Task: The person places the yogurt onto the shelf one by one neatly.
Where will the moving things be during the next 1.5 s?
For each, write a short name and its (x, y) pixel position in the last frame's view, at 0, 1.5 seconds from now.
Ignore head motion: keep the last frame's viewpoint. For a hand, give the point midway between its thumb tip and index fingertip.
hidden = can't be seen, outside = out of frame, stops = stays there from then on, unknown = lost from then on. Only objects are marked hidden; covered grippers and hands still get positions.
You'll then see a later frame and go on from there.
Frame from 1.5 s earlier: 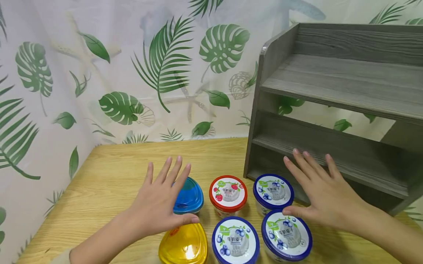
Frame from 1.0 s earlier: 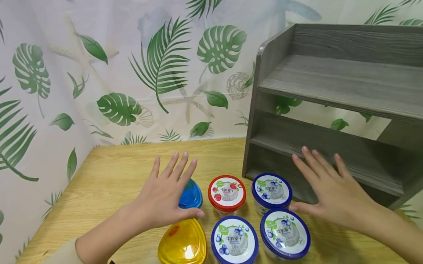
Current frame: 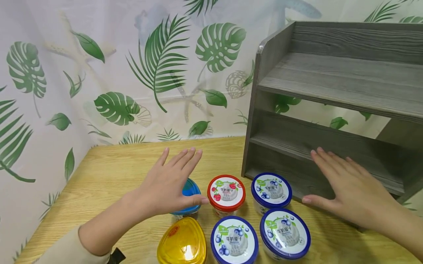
left hand: (212, 171) (217, 160)
right hand: (306, 172) (334, 177)

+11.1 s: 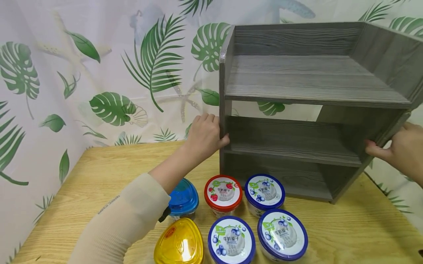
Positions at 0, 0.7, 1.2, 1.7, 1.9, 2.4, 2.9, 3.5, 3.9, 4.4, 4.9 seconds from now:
gray wooden shelf: (303, 114) (291, 113) (285, 113) (280, 112) (278, 113) (270, 113) (262, 113) (255, 113) (249, 113) (244, 114) (240, 114)
left hand: (227, 131) (219, 133) (215, 134) (212, 134) (210, 135) (205, 135) (199, 137) (193, 138) (188, 138) (185, 139) (180, 141)
right hand: (368, 133) (350, 125) (343, 123) (336, 123) (332, 121) (328, 124) (321, 121) (314, 124) (309, 124) (305, 122) (301, 125)

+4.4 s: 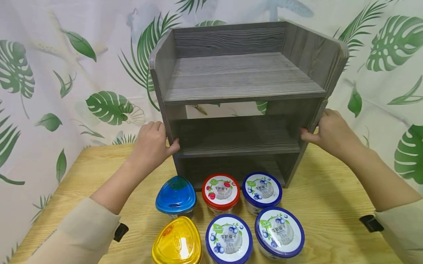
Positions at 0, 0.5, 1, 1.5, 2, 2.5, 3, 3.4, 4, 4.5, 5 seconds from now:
gray wooden shelf: (241, 112) (237, 112) (228, 113) (222, 113) stops
left hand: (181, 138) (177, 140) (170, 141) (164, 141) (164, 141) (160, 141) stops
right hand: (303, 121) (299, 124) (290, 123) (284, 122) (284, 121) (279, 121) (278, 120) (280, 127) (285, 141) (280, 161) (276, 189)

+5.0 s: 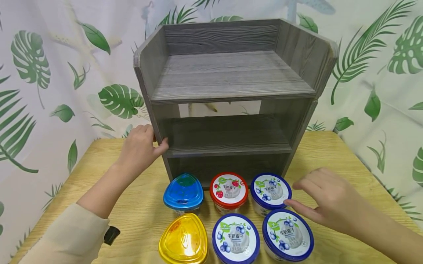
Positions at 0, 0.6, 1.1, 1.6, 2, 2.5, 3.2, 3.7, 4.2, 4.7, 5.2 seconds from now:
blueberry yogurt cup with a blue-rimmed lid: (288, 235) (288, 235) (288, 235) (288, 235) (288, 235) (289, 235) (290, 237) (290, 238) (290, 236) (291, 229) (291, 223)
right hand: (291, 192) (290, 230) (292, 245) (296, 247) (298, 247) (301, 246) (304, 253) (302, 255) (305, 252) (303, 247) (305, 244)

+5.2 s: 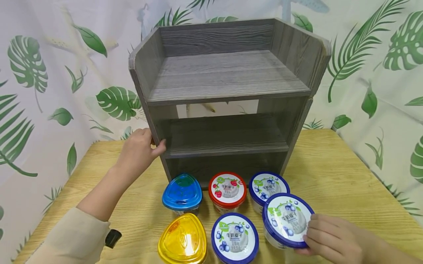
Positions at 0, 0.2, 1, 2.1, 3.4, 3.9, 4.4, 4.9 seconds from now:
blueberry yogurt cup with a blue-rimmed lid: (289, 221) (289, 219) (286, 211) (273, 206) (257, 196) (252, 193) (239, 194) (233, 189)
right hand: (302, 241) (302, 241) (301, 233) (288, 225) (270, 213) (264, 212) (253, 213) (249, 208)

